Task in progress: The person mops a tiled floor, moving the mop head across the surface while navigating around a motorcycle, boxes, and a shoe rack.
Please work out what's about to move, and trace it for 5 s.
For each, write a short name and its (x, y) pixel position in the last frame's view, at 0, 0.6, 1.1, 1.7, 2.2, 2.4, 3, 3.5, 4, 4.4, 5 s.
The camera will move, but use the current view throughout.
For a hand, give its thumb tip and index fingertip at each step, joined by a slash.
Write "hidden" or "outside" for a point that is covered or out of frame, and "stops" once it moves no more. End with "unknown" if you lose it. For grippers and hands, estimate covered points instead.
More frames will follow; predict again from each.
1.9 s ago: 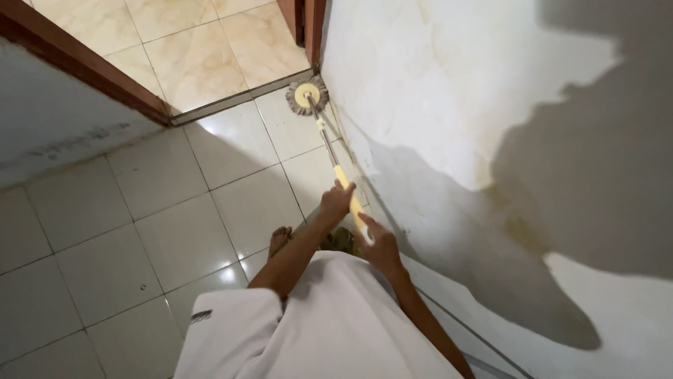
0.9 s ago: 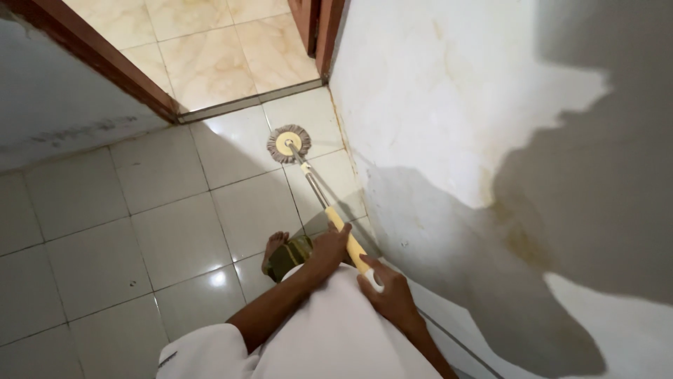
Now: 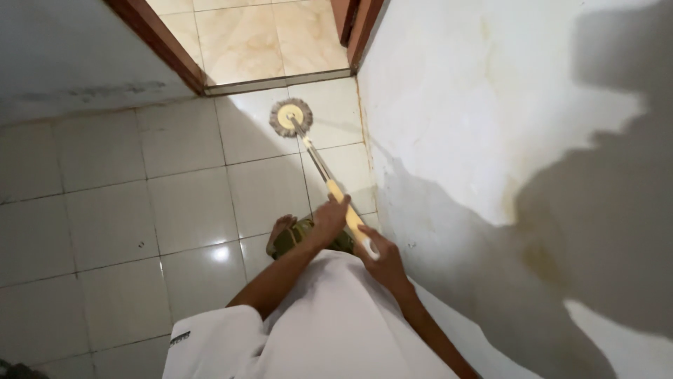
spin mop with yellow handle: (329, 180) (318, 201) (297, 178) (252, 154) (234, 122) (206, 101) (185, 89) (226, 107) (266, 94) (264, 64) (289, 63)
left hand: (341, 216)/(346, 199) (333, 239)/(338, 217) (318, 213)/(322, 194) (285, 185)/(284, 170) (277, 165)/(276, 143) (251, 146)/(249, 127) (229, 129)/(225, 117) (261, 146)/(257, 135) (305, 136)/(299, 126) (298, 102)/(290, 91) (314, 112)/(312, 97)
right hand: (358, 246)/(360, 225) (351, 271)/(353, 248) (333, 241)/(333, 221) (293, 207)/(289, 189) (268, 176)/(269, 165) (238, 165)/(241, 152) (202, 146)/(204, 133) (245, 173)/(249, 156) (295, 146)/(296, 131) (290, 114)/(291, 101) (310, 116)/(311, 101)

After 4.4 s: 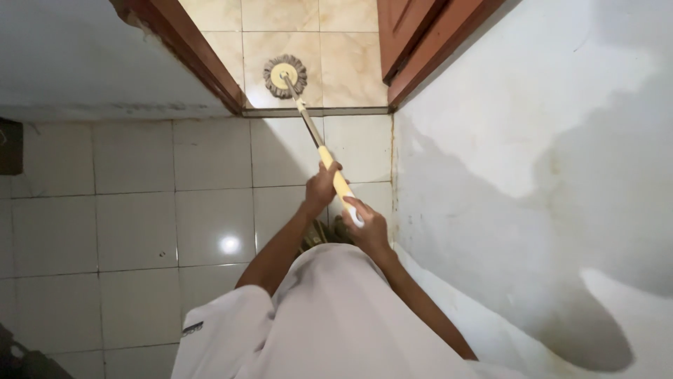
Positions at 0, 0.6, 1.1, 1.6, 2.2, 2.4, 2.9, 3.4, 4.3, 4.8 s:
spin mop with yellow handle: (322, 147) (346, 149) (364, 149) (358, 120) (373, 112) (391, 143) (403, 157) (395, 124) (393, 57) (386, 27)
left hand: (346, 179)/(341, 167) (361, 190)/(361, 174) (372, 196)/(381, 180) (374, 171)/(372, 154) (383, 163)/(381, 146) (381, 195)/(396, 181) (398, 204)/(408, 190) (394, 167)/(402, 153) (402, 113)/(401, 97) (393, 78)/(393, 65)
right hand: (345, 213)/(347, 198) (365, 220)/(368, 204) (380, 224)/(386, 208) (370, 189)/(376, 176) (377, 178)/(384, 168) (394, 212)/(402, 199) (416, 228)/(422, 214) (403, 190)/(408, 178) (403, 115)/(409, 100) (390, 77)/(396, 61)

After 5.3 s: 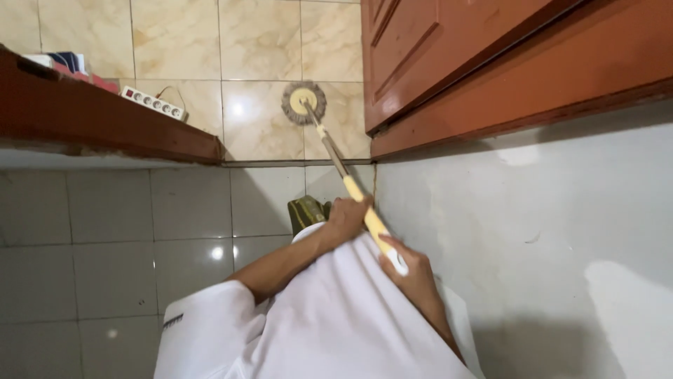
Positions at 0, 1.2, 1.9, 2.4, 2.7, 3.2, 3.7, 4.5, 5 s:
spin mop with yellow handle: (347, 177) (300, 152) (249, 106) (217, 64) (217, 61) (209, 61) (241, 89) (244, 87) (246, 93)
left hand: (363, 216)/(367, 202) (328, 182)/(326, 164) (288, 146)/(285, 126) (267, 98)/(255, 87) (270, 92)/(256, 82) (253, 94)/(249, 84) (291, 115)/(279, 109) (283, 110)/(283, 103) (284, 107)/(283, 107)
right hand: (380, 257)/(381, 234) (354, 218)/(345, 197) (302, 157)/(293, 137) (262, 110)/(255, 91) (268, 107)/(258, 87) (247, 105)/(251, 106) (293, 143)/(303, 141) (301, 133)/(309, 132) (303, 137)/(311, 132)

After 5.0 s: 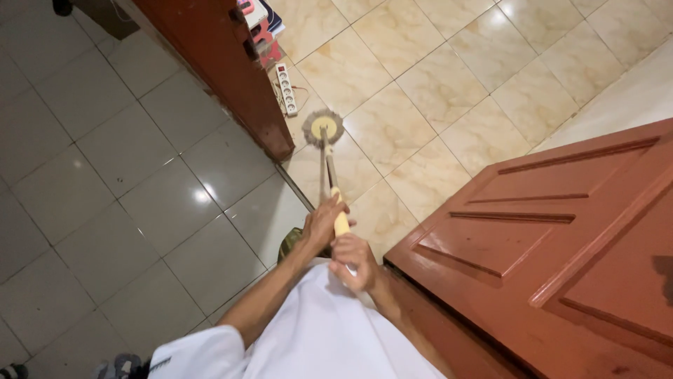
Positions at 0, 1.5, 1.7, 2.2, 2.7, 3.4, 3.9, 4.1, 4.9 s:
spin mop with yellow handle: (334, 188) (247, 252) (235, 247) (199, 289) (199, 293) (186, 331) (178, 323) (142, 349) (98, 360)
left hand: (346, 215)/(346, 213) (265, 288)/(269, 278) (251, 280)/(253, 272) (215, 321)/(219, 314) (215, 323)/(219, 311) (196, 355)/(203, 347) (192, 349)/(196, 340) outside/(166, 370) outside/(144, 373)
right hand: (332, 262)/(341, 264) (198, 356)/(205, 356) (185, 338)/(194, 338) outside outside outside outside outside outside

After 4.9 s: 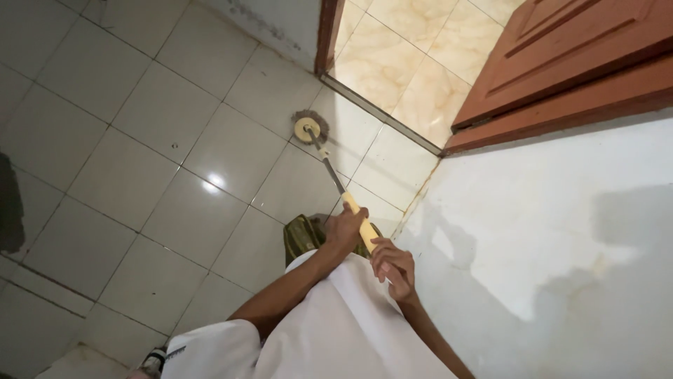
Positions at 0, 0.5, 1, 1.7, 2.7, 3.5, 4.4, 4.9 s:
spin mop with yellow handle: (345, 193) (361, 154) (388, 145) (389, 146) (384, 163) (382, 137) (371, 145) (352, 133)
left hand: (360, 227)/(364, 216) (377, 176)/(379, 169) (401, 163)/(399, 162) (398, 164)/(399, 157) (404, 186)/(399, 176) (395, 160)/(398, 142) (389, 163)/(386, 156) (365, 155)/(365, 144)
right hand: (383, 263)/(384, 277) (393, 208)/(394, 216) (425, 200)/(430, 206) (433, 193)/(439, 201) (429, 219)/(433, 223) (467, 173)/(451, 188) (423, 195)/(430, 201) (400, 176)/(405, 186)

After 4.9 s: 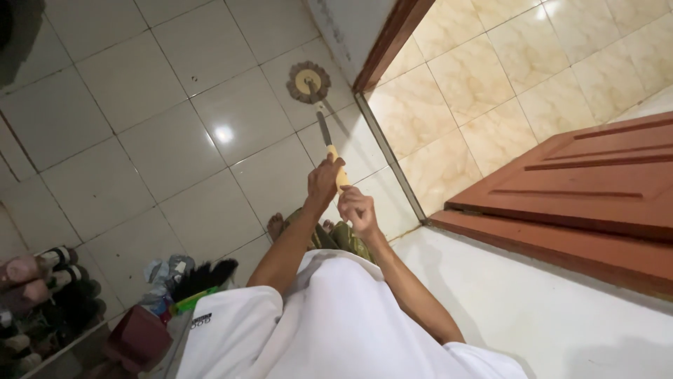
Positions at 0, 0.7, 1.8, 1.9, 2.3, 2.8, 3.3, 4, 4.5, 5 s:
spin mop with yellow handle: (330, 146) (323, 156) (298, 156) (290, 142) (282, 189) (265, 160) (250, 183) (233, 192) (230, 194) (233, 135)
left hand: (337, 175)/(342, 165) (345, 179)/(338, 169) (320, 186)/(318, 170) (308, 171)/(309, 154) (305, 220)/(305, 201) (281, 194)/(288, 175) (269, 214)/(275, 198) (257, 232)/(259, 209) (247, 228)/(255, 210) (251, 164)/(258, 151)
right hand: (344, 207)/(347, 219) (344, 213)/(342, 223) (302, 211)/(305, 218) (288, 194)/(297, 204) (281, 254)/(287, 262) (250, 223)/(256, 232) (237, 251)/(239, 258) (219, 263)/(223, 272) (216, 266)/(229, 277) (209, 196)/(218, 205)

